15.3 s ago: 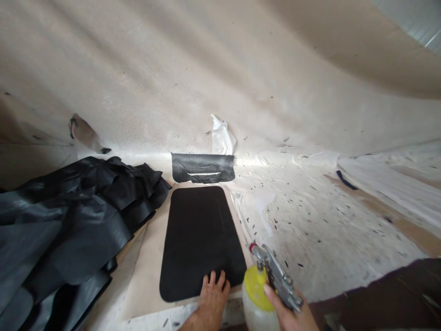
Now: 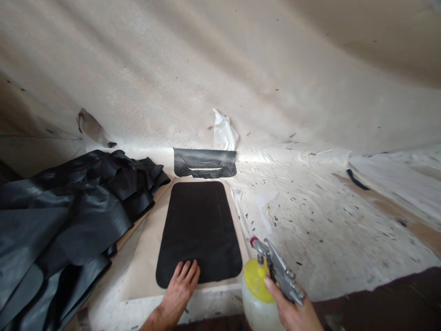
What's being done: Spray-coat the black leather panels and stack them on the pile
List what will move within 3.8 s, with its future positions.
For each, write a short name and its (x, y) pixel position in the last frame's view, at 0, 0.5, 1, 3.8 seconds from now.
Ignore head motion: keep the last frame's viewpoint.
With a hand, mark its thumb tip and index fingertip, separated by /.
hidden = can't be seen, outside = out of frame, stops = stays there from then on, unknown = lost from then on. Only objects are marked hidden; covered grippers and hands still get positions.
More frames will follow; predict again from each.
spray gun with yellow-lidded cup: (267, 279) (266, 282) (264, 286) (272, 298)
left hand: (186, 282)/(201, 271) (159, 270)/(157, 260) (167, 263)/(161, 275) (205, 277)/(212, 271)

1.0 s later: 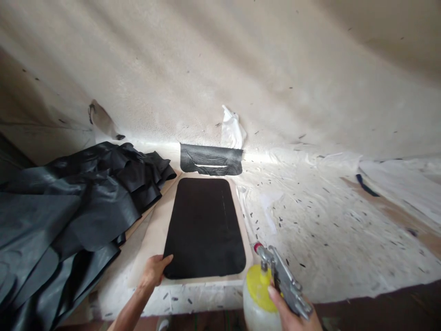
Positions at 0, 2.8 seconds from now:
spray gun with yellow-lidded cup: (270, 285) (278, 297)
left hand: (173, 255)/(167, 266) (210, 271)/(216, 266)
right hand: (273, 285)/(268, 279) (281, 301)/(276, 293)

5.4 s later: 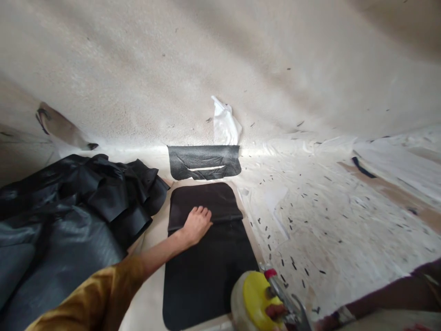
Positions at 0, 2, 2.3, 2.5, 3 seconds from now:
black leather panel: (205, 253) hidden outside stops

